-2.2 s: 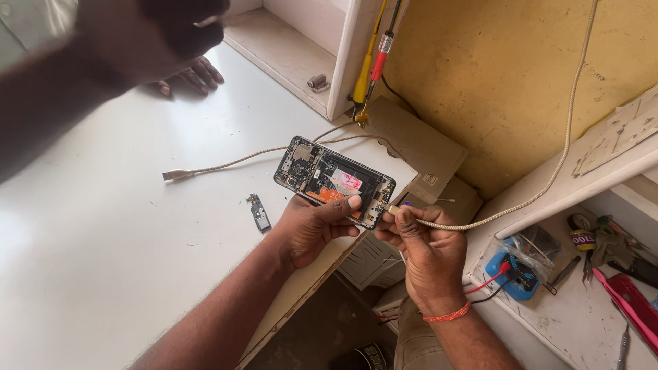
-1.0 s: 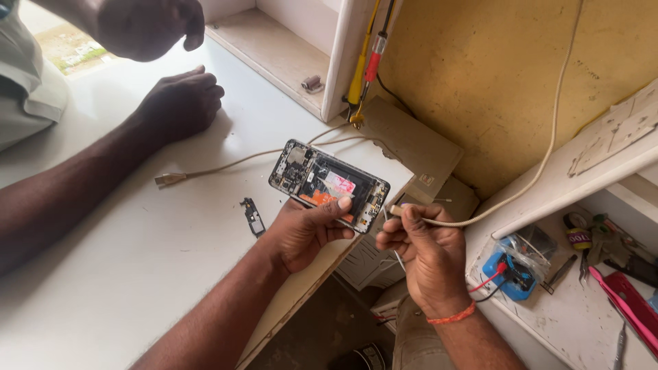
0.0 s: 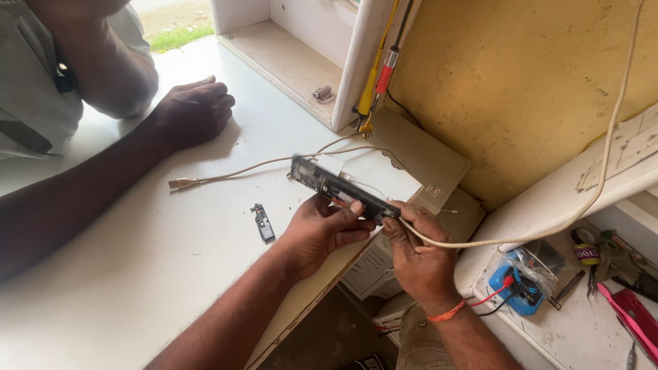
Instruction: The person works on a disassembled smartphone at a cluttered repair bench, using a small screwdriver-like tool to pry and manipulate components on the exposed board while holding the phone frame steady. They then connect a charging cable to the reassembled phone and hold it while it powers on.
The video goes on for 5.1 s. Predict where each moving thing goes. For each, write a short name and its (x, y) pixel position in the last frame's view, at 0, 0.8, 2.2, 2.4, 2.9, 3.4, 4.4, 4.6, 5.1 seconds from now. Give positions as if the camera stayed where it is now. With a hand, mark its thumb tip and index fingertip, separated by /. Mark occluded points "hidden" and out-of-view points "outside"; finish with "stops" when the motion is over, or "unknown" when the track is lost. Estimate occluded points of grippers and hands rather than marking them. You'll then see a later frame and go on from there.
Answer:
black smartphone with open back: (343, 191) (317, 203) (320, 202) (321, 200) stops
beige braided charging cable: (594, 198) (571, 218) (552, 202) (565, 212) (559, 198) (555, 193) (521, 168) (509, 163) (507, 152)
left hand: (355, 202)/(356, 201) (312, 191)/(348, 190) (317, 191)/(349, 186) (323, 195)/(350, 185) (332, 198)/(353, 183) (337, 198)/(353, 181) (337, 194)/(352, 179) (337, 193)/(352, 178) (332, 191)/(348, 176)
right hand: (387, 221)/(388, 203) (408, 230)/(398, 215) (382, 241)/(379, 233) (384, 241)/(383, 232) (387, 243)/(387, 231) (388, 239)/(388, 228) (386, 235)/(385, 218) (369, 251)/(373, 226) (349, 276)/(365, 230)

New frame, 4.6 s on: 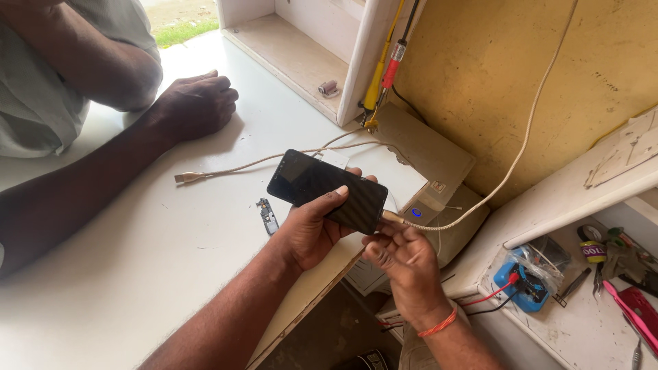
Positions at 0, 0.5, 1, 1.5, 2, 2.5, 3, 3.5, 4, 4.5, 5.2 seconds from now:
right hand: (374, 247)/(377, 222) (353, 272)/(369, 226) (350, 286)/(351, 253) stops

